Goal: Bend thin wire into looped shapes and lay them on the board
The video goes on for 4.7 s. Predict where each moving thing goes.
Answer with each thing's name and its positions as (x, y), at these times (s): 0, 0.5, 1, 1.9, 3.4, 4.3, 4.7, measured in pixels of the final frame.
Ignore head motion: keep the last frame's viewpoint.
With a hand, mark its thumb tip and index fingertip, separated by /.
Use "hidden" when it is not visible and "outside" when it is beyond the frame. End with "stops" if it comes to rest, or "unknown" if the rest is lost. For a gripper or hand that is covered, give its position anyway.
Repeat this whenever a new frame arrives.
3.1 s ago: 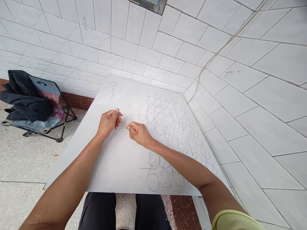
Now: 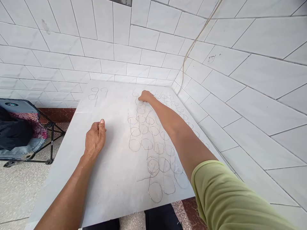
thin looped wire: (138, 102) (137, 102) (136, 101) (122, 102) (113, 133) (123, 135) (130, 136)
left hand: (103, 121)/(105, 128) (104, 122)/(106, 129) (104, 122)/(106, 129) (105, 122)/(101, 122) (110, 129)/(99, 137) (117, 127)/(120, 130) (125, 143)/(128, 133)
right hand: (141, 102)/(141, 100) (141, 104)/(141, 101) (140, 102)/(139, 102) (126, 101)/(125, 101) (123, 135)/(117, 133) (130, 143)/(124, 141) (137, 138)/(132, 136)

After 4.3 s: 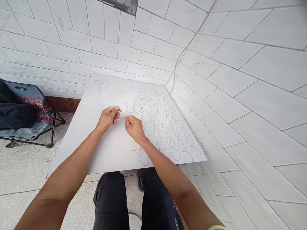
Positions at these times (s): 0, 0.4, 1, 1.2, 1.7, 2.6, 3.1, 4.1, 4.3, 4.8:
thin looped wire: (123, 115) (129, 117) (126, 119) (126, 119) (125, 119) (125, 114) (122, 117) (115, 96) (109, 94) (106, 91)
left hand: (119, 107)/(121, 111) (124, 121)/(127, 114) (122, 120)/(124, 112) (123, 120)/(124, 112) (123, 119)/(123, 112) (120, 111)/(119, 108) (118, 112)/(119, 117) (107, 107)/(105, 108) stops
right hand: (128, 122)/(123, 121) (133, 119)/(130, 118) (129, 123)/(126, 122) (128, 123)/(125, 122) (127, 124)/(124, 124) (129, 120)/(126, 119) (126, 122)/(124, 123) (116, 100)/(117, 102) (111, 98)/(111, 99) (106, 95)/(107, 95)

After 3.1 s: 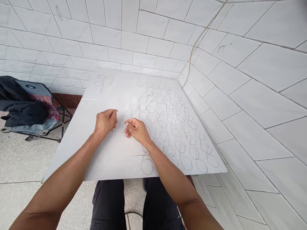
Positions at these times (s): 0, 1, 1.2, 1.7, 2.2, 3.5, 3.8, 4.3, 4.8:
thin looped wire: (121, 119) (116, 93) (111, 91) (107, 88) (108, 84) stops
thin looped wire: (140, 84) (140, 84) (140, 84) (140, 84) (140, 84) (128, 93) (128, 108) (128, 116) (129, 115)
left hand: (117, 112)/(119, 117) (106, 106)/(105, 107) (107, 108)/(105, 107) (108, 108)/(106, 108) (109, 109)/(108, 108) (107, 103)/(108, 102) (117, 108)/(124, 107) (122, 110)/(126, 113) (127, 116)/(125, 122)
right hand: (127, 124)/(124, 124) (117, 97)/(118, 100) (113, 95)/(113, 96) (108, 91)/(109, 92) (146, 86)/(145, 86) (136, 91)/(134, 92) (134, 109)/(135, 110) (132, 112)/(131, 115) (134, 113)/(128, 113)

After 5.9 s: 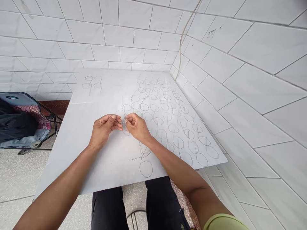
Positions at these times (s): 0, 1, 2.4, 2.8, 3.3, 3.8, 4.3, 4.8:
thin looped wire: (123, 121) (121, 121) (113, 122) (113, 120) (110, 119) (111, 121) (109, 127) (106, 127)
left hand: (116, 115)/(120, 119) (113, 114)/(116, 117) (104, 109)/(113, 114) (105, 110)/(111, 114) (104, 110)/(110, 115) (102, 110)/(108, 111) (100, 109)/(112, 115) (98, 110)/(112, 115)
right hand: (126, 121)/(125, 120) (125, 124)/(120, 120) (120, 130)/(115, 132) (121, 128)/(117, 130) (119, 130)/(121, 133) (119, 130)/(121, 133) (117, 136)/(117, 140) (112, 138)/(113, 139)

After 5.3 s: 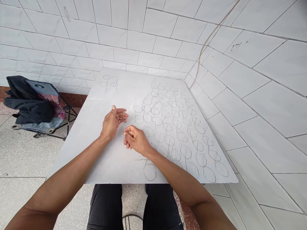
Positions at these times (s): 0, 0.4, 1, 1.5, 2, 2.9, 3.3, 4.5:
thin looped wire: (123, 123) (123, 113) (120, 90) (120, 82) stops
thin looped wire: hidden hidden hidden hidden hidden hidden (156, 90) (133, 122)
left hand: (113, 105)/(126, 111) (101, 103)/(115, 108) (104, 104)/(112, 109) (110, 106)/(116, 112) (108, 104)/(114, 110) (112, 104)/(116, 110) (112, 104)/(116, 109) (120, 107)/(131, 116)
right hand: (124, 133)/(125, 135) (128, 129)/(128, 131) (124, 100)/(125, 101) (119, 85)/(121, 87) (134, 83)/(136, 86) unknown

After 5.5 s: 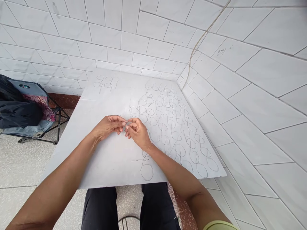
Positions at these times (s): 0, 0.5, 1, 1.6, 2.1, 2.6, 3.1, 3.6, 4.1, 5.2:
thin looped wire: (126, 124) (127, 123) (126, 121) (123, 125) (125, 125) (126, 117) (128, 116) (120, 98) (114, 89) (114, 88)
left hand: (126, 124)/(126, 123) (127, 121)/(125, 124) (126, 118)/(124, 121) (123, 122)/(119, 124) (122, 120)/(123, 123) (117, 111)/(124, 117) (112, 107)/(116, 113) (112, 116)/(112, 119) stops
right hand: (126, 126)/(128, 122) (125, 127)/(125, 121) (128, 128)/(124, 119) (126, 133)/(121, 125) (127, 131)/(126, 130) (131, 126)/(132, 129) (135, 122)/(137, 125) (127, 103)/(128, 108) (118, 89)/(118, 89) (121, 94)/(119, 90)

